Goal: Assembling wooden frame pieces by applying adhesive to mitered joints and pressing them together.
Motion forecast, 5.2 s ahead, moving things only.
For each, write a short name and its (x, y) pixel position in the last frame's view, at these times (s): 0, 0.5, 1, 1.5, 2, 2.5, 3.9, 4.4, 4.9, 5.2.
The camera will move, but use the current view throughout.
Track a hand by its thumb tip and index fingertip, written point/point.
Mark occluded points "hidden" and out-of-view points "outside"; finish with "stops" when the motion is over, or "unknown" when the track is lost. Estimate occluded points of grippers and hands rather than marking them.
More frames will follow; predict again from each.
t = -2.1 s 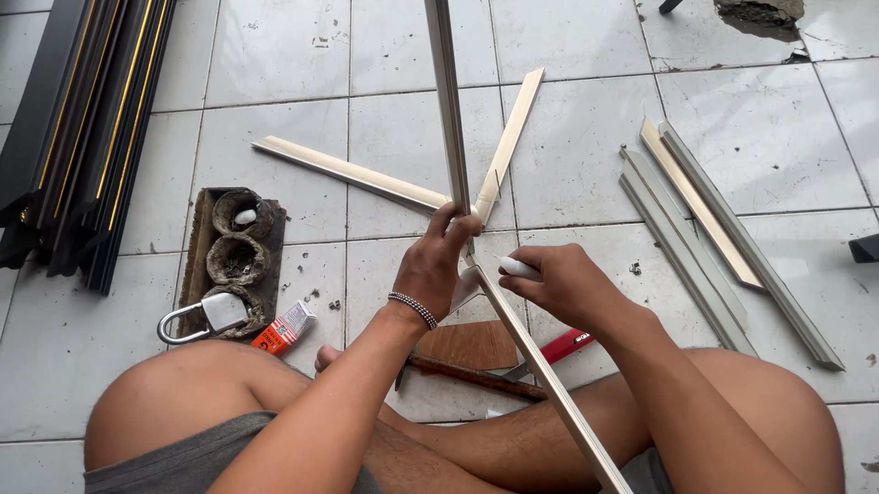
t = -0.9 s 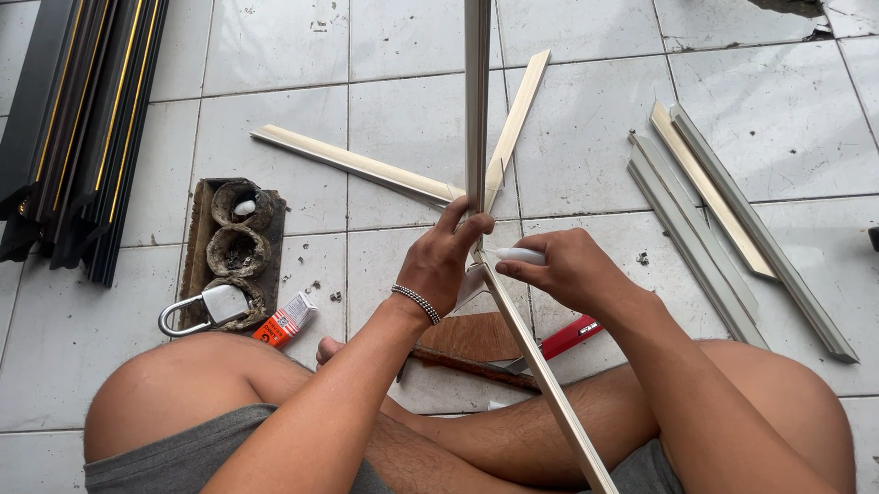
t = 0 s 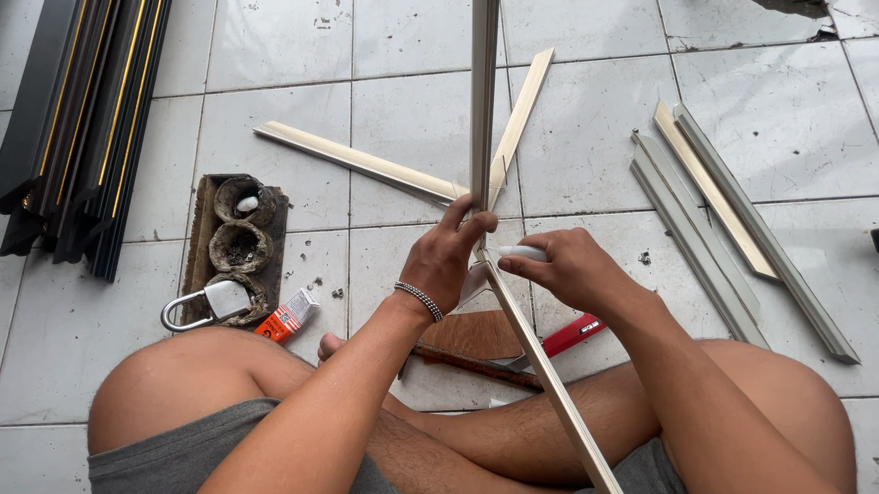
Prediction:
L-shaped frame corner piece: (483, 252) (483, 252) (483, 252) (478, 247) (474, 245) (472, 242) (529, 245) (517, 231) (468, 221) (476, 236)
small white glue bottle: (522, 252) (523, 252) (525, 252) (583, 238) (579, 248) (586, 252) stops
left hand: (478, 264)/(488, 228) (477, 264)/(488, 228) (478, 263)/(487, 226) (481, 255)/(482, 216) (476, 253)/(473, 212) (479, 248)/(467, 208) (472, 194)/(447, 173) (505, 256)/(517, 199) (412, 205)/(406, 191) (413, 214)/(401, 215)
right hand: (505, 264)/(517, 272) (505, 263)/(516, 272) (508, 262)/(517, 266) (574, 250)/(582, 229) (587, 266)/(586, 228) (502, 287)/(512, 246) (610, 218)/(588, 203) (523, 239)/(525, 216) (608, 247)/(619, 206) (571, 257)/(573, 232)

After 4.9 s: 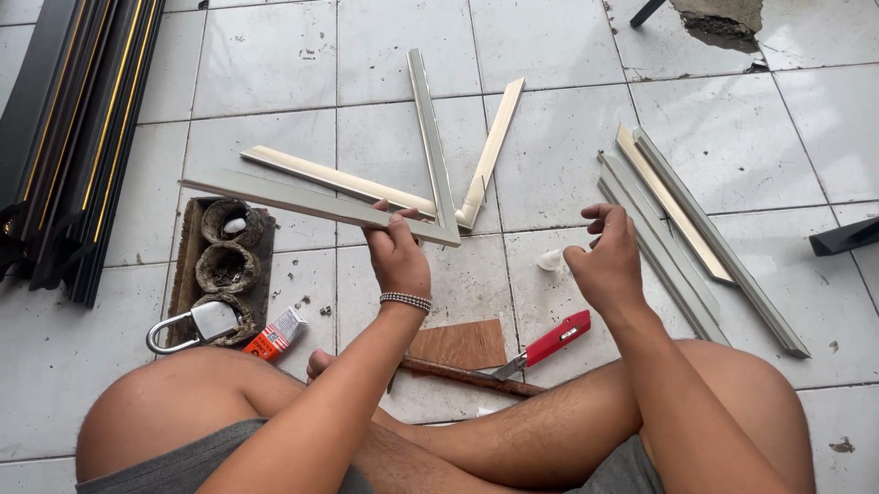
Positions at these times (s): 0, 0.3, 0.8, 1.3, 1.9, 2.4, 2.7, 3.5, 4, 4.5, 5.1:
L-shaped frame corner piece: (446, 233) (454, 249) (458, 254) (460, 256) (460, 256) (461, 255) (464, 249) (495, 250) (502, 253) (498, 259) (516, 250)
small white glue bottle: (551, 261) (551, 261) (492, 259) (493, 262) (493, 261) (519, 255) (562, 241) (568, 252) (568, 252) hidden hidden
left hand: (393, 219)/(387, 206) (394, 228)/(383, 230) (399, 232)/(390, 236) (399, 234)/(391, 237) (398, 236)/(391, 238) (399, 234)/(392, 237) (400, 234)/(393, 240) (427, 216)/(421, 221) (437, 217)/(434, 221) (450, 214)/(439, 215) (438, 191)/(411, 193)
right hand: (576, 256)/(584, 218) (543, 266)/(544, 244) (484, 271)/(490, 267) (478, 274)/(486, 271) (477, 273)/(485, 270) (499, 251)/(504, 255) (556, 253)/(561, 238) (491, 247)/(531, 227) (495, 240)/(530, 228) (574, 223)/(551, 266) (543, 229)/(528, 202)

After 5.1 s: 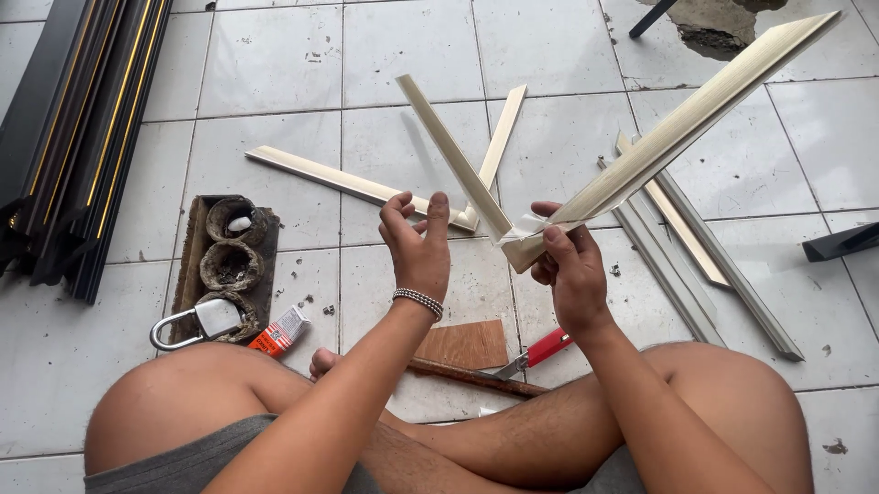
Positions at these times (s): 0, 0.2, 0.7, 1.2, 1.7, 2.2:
L-shaped frame corner piece: (521, 251) (500, 266) (480, 261) (495, 252) (545, 202) (530, 217)
L-shaped frame corner piece: (468, 221) (468, 221) (468, 221) (468, 221) (483, 186) (416, 213)
left hand: (445, 192)/(418, 194) (434, 189)/(444, 202) (411, 183)/(420, 199) (414, 178)/(448, 189) (478, 188)/(461, 168) (449, 232)/(446, 211)
right hand: (547, 230)/(533, 204) (535, 239)/(513, 207) (587, 220)/(565, 255) (533, 212)/(517, 215) (590, 176)/(576, 178) (572, 182)/(557, 186)

